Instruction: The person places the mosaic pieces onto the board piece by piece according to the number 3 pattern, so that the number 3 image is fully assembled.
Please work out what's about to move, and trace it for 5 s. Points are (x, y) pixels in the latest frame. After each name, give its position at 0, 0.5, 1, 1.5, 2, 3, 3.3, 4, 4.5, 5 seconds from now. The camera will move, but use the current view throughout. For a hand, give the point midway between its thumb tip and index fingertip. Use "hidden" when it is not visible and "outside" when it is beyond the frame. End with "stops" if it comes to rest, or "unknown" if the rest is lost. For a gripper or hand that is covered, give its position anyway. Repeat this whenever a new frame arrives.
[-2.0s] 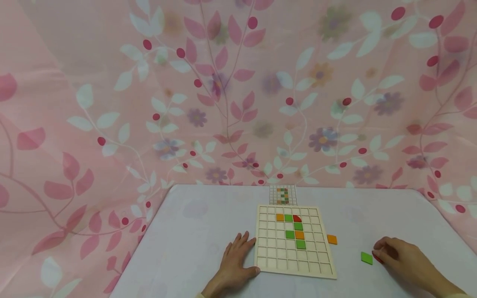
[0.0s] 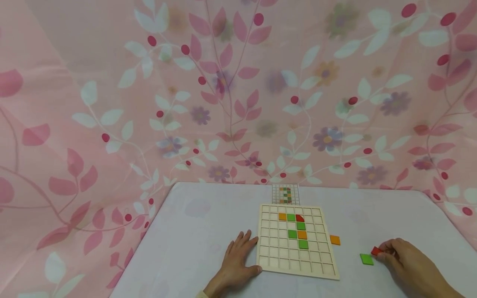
red quarter-circle mosaic tile: (376, 252) (358, 253) (335, 251) (317, 251) (306, 253) stops
right hand: (377, 256) (360, 257) (336, 255) (317, 254) (306, 256) (300, 257) (300, 257) (300, 258) (299, 257) (321, 248)

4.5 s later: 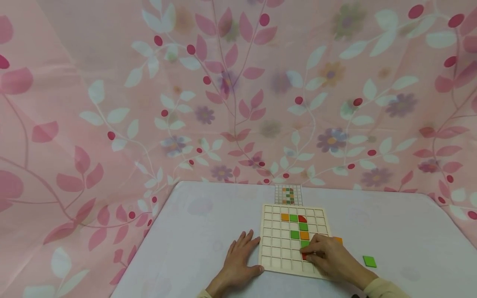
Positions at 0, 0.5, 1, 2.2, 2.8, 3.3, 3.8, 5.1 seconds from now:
green square mosaic tile: (370, 262) (370, 262) (370, 262) (370, 262) (368, 260) (357, 260) (343, 254) (299, 245)
right hand: (302, 257) (324, 250) (354, 251) (374, 266) (371, 263) (360, 262) (346, 258) (301, 250)

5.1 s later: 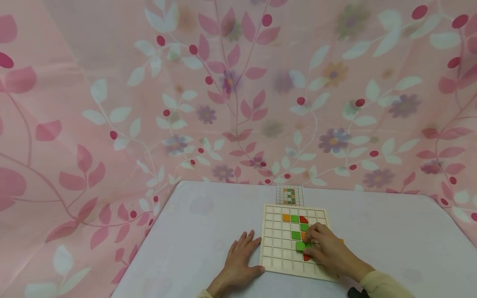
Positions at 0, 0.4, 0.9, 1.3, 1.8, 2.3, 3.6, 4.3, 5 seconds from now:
right hand: (302, 251) (297, 253) (298, 256) (298, 256) (296, 256) (297, 257) (337, 245) stops

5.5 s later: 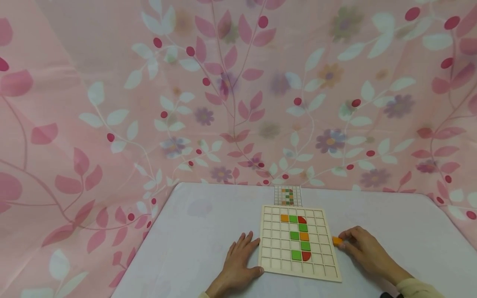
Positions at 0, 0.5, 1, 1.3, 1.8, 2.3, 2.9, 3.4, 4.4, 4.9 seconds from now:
orange square mosaic tile: (338, 242) (323, 239) (301, 243) (291, 248) (287, 253) stops
right hand: (339, 244) (325, 242) (302, 248) (292, 252) (287, 257) stops

